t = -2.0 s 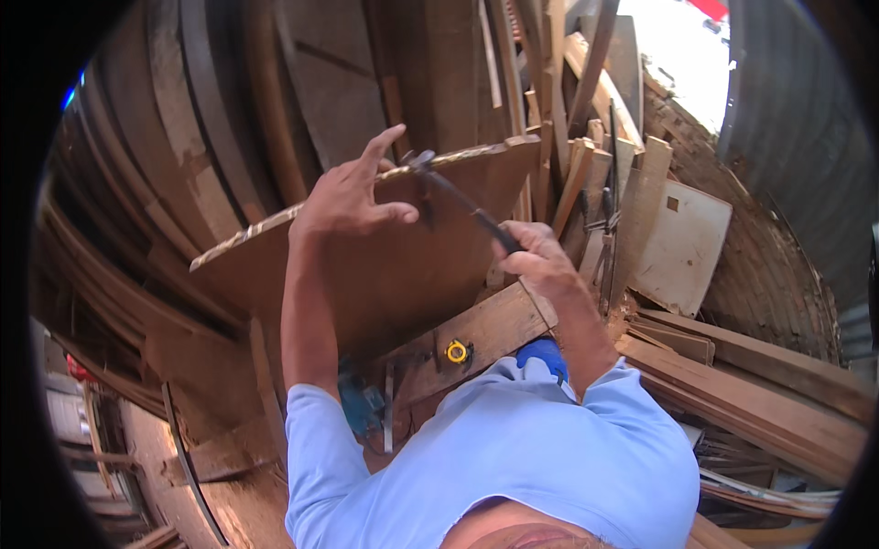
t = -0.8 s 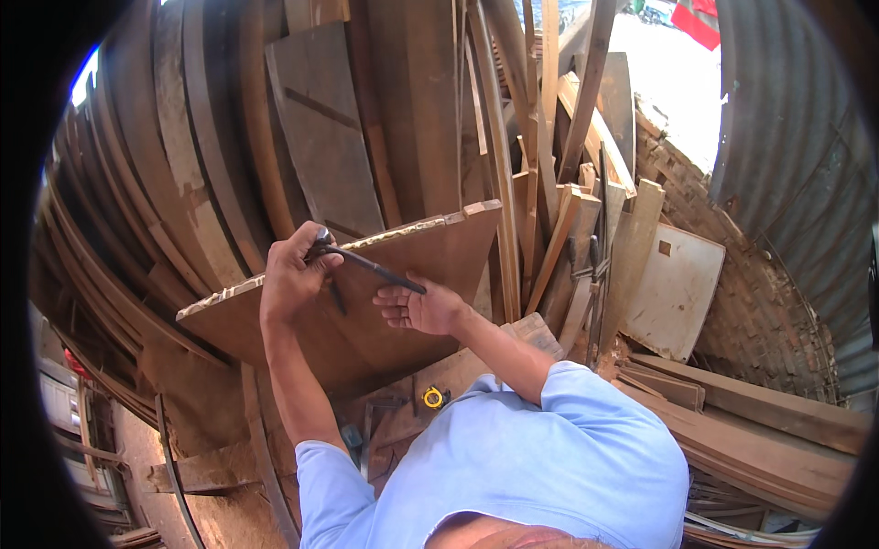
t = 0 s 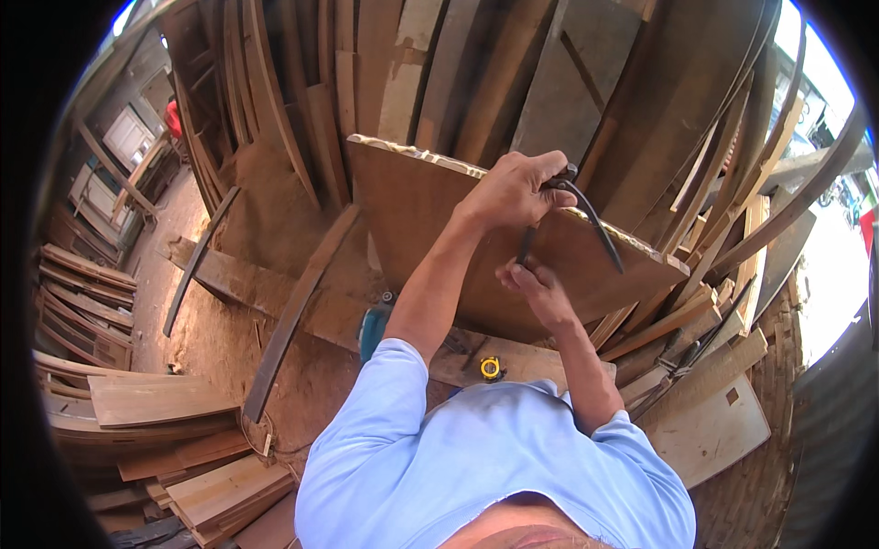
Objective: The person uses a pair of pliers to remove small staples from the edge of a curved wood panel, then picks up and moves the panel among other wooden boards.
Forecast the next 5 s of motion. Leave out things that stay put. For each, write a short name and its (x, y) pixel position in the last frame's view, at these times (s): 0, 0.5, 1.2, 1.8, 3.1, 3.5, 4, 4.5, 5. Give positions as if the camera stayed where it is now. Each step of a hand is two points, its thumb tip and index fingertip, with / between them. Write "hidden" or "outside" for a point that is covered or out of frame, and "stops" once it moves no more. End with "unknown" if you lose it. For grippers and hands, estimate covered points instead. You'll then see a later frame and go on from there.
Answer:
black long-handled pliers: (571, 200) (605, 201) (624, 172) (700, 239) (718, 240) (718, 250) (703, 234) (706, 232) (718, 254)
brown wood panel: (501, 254) (501, 254) (501, 254) (528, 258) (561, 252) (585, 251) (570, 247) (567, 244) (587, 253)
left hand: (569, 203)/(550, 180) (569, 187)/(563, 178) (561, 167)/(558, 171) (569, 212)/(552, 182) (615, 223)/(598, 227) (623, 220)/(610, 227) (607, 196)/(593, 204) (629, 249)/(620, 197) (644, 277)/(650, 253)
right hand: (513, 268)/(506, 265) (649, 268)/(628, 250) (721, 232)/(703, 179) (757, 239)/(753, 191) (774, 232)/(751, 229) (780, 259)/(761, 252) (762, 228)/(751, 220) (774, 227)/(757, 226) (784, 265)/(768, 260)

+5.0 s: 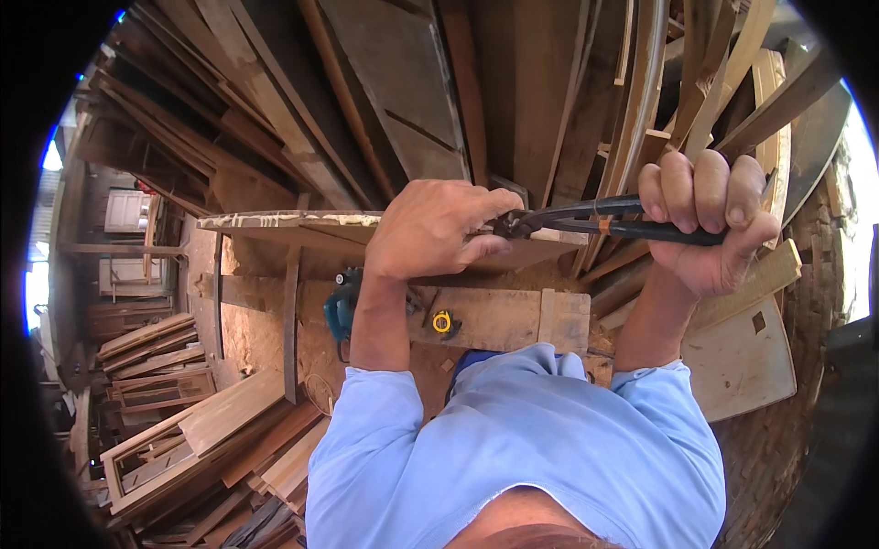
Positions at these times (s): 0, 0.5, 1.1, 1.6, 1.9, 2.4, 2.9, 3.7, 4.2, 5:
black long-handled pliers: (599, 217) (633, 217) (604, 164) (583, 172) (586, 177) (592, 174) (576, 169) (581, 199) (560, 161) (579, 201)
brown wood panel: (405, 244) (391, 245) (343, 240) (353, 243) (360, 242) (359, 239) stops
left hand: (502, 248)/(513, 206) (533, 239)/(541, 203) (502, 206)/(512, 168) (489, 196)/(497, 163) (485, 196)/(493, 163) (488, 195)/(494, 162) (479, 189)/(485, 165) (490, 214)/(486, 182) (478, 199)/(483, 172) (490, 202)/(490, 169)
right hand: (786, 241)/(741, 224) (764, 233)/(745, 229) (711, 137)/(688, 139) (670, 168)/(675, 158) (680, 168)/(668, 158) (695, 132)/(647, 149) (647, 184)/(640, 168) (645, 226)/(662, 216) (635, 162)/(642, 137) (635, 242)/(670, 242)

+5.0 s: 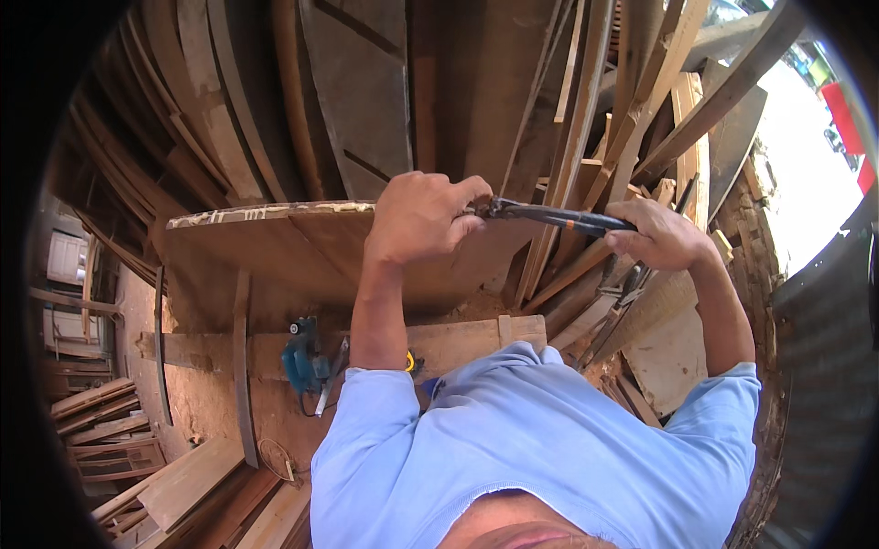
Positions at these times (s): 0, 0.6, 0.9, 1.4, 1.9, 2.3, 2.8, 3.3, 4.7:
black long-handled pliers: (555, 217) (541, 179) (552, 172) (542, 150) (522, 151) (503, 154) (554, 185) (554, 186) (570, 196)
brown wood panel: (357, 264) (364, 258) (371, 252) (353, 255) (340, 264) (334, 272) (352, 265) (349, 282) (350, 281)
left hand: (479, 225)/(477, 196) (443, 196)/(400, 174) (436, 190)/(408, 163) (355, 181)/(327, 163) (355, 195)/(328, 182) (348, 218)/(318, 204) (352, 230)/(324, 211) (345, 244)/(319, 225) (346, 248)/(318, 227)
right hand: (606, 239)/(628, 239) (582, 190)/(587, 190) (609, 178)/(599, 184) (613, 120)/(590, 120) (581, 103)/(563, 99) (586, 74)/(526, 77) (676, 158)/(632, 154) (669, 148)/(625, 119) (694, 171)/(664, 166)

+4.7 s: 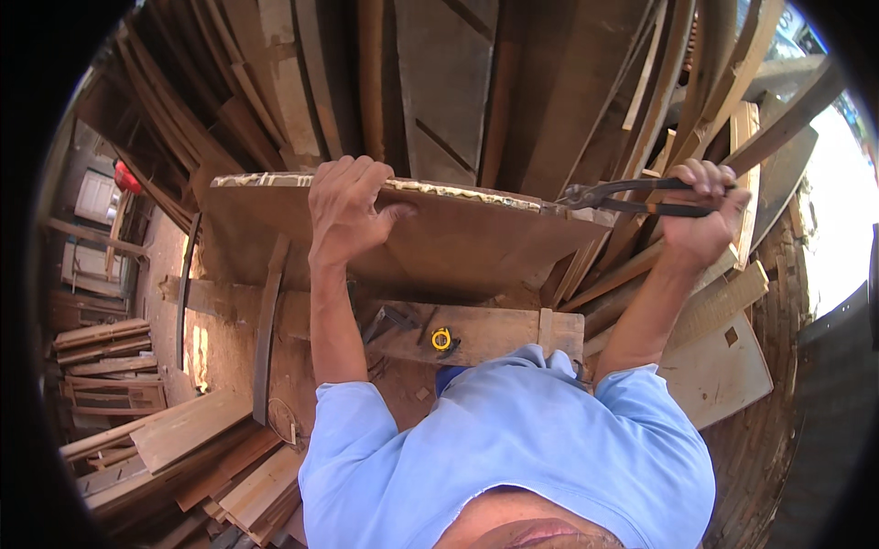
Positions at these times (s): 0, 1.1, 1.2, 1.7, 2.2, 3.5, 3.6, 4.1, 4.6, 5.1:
black long-handled pliers: (637, 196) (371, 177) (356, 188) (308, 190) (324, 207) (379, 158) (378, 158) (427, 123) (410, 126) (394, 131)
brown wood panel: (409, 244) (390, 255) stops
left hand: (409, 211)/(385, 184) (349, 224)/(336, 174) (354, 212)/(348, 168) (333, 190)/(331, 183) (336, 212)/(337, 201) (363, 179)/(372, 155) (364, 182)/(369, 155) (382, 179)/(387, 150) (376, 172)/(386, 152) (360, 172)/(366, 151)
right hand: (754, 193)/(729, 183) (439, 74)/(416, 41) (400, 87)/(382, 59) (267, 140)/(298, 57) (378, 50)/(331, 35) (474, 9)/outside (462, 4)/outside outside outside outside

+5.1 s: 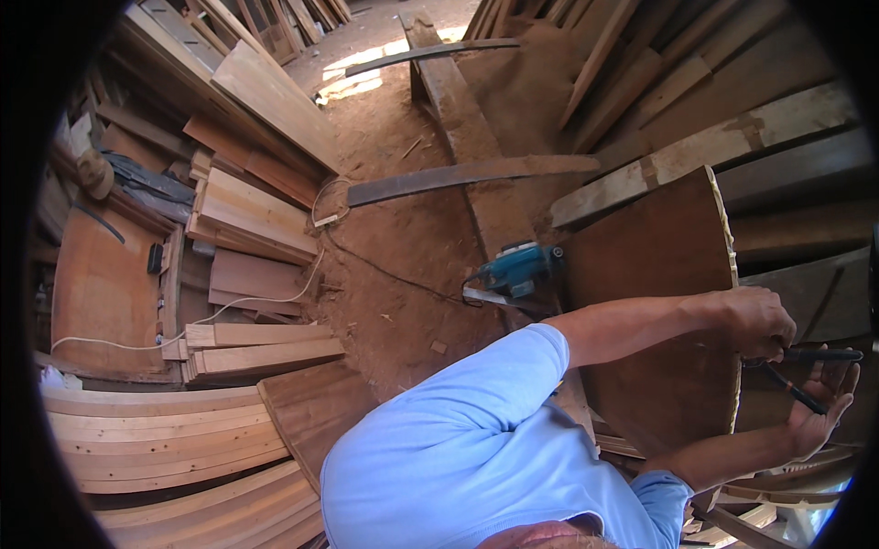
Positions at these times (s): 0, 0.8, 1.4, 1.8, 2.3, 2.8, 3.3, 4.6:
black long-handled pliers: (788, 369) (785, 380) (775, 357) (781, 360) (784, 359) (784, 367) (784, 366) (788, 388)
brown wood panel: (655, 327) (655, 327) (655, 327) (655, 327) (655, 327) (655, 327) (655, 327) (654, 362)
left hand: (774, 360)/(778, 352) (779, 354)/(784, 344) (775, 334)/(784, 332) (769, 349)/(788, 336) (766, 347)/(788, 339) (762, 346)/(777, 346) (757, 346)/(767, 339) (745, 278)/(747, 273)
right hand: (849, 404)/(854, 365) (844, 407)/(848, 373) (846, 403)/(844, 364) (851, 390)/(849, 352) (853, 378)/(852, 337) (854, 397)/(851, 366) (853, 389)/(844, 370) (839, 396)/(833, 382)

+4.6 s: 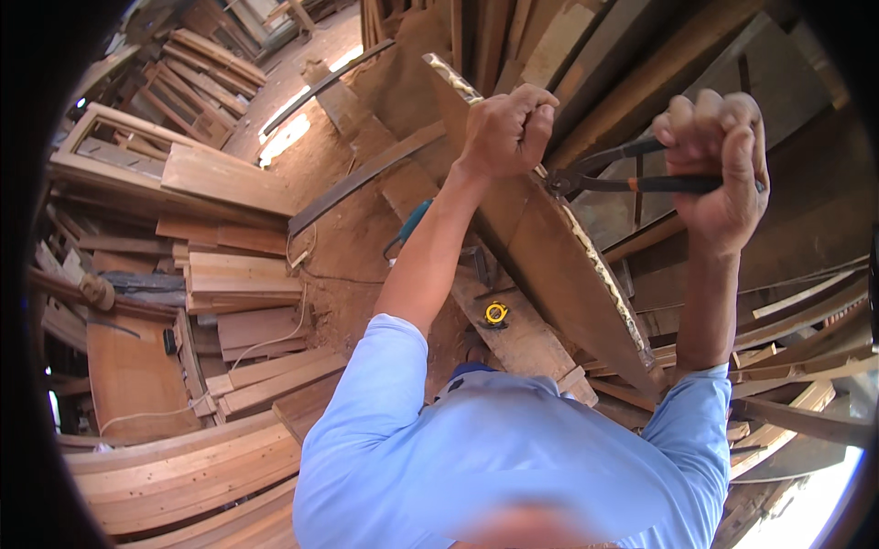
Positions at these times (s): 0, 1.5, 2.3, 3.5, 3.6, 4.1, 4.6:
black long-handled pliers: (626, 170) (651, 217) (645, 210) (642, 172) (639, 164) (612, 141) (615, 132)
brown wood panel: (538, 247) (566, 230) (549, 233) (549, 244) stops
left hand: (541, 107)/(549, 103) (597, 104)/(595, 106) (630, 194)/(616, 181) (600, 174)/(597, 174) (598, 168)/(602, 167) (589, 150)/(597, 143) (598, 133)/(604, 127)
right hand: (749, 133)/(721, 123) (764, 215)/(732, 217) (706, 246)/(692, 208) (722, 191)/(708, 200) (725, 162)/(702, 176) (734, 101)/(694, 95) (733, 78)/(691, 62)

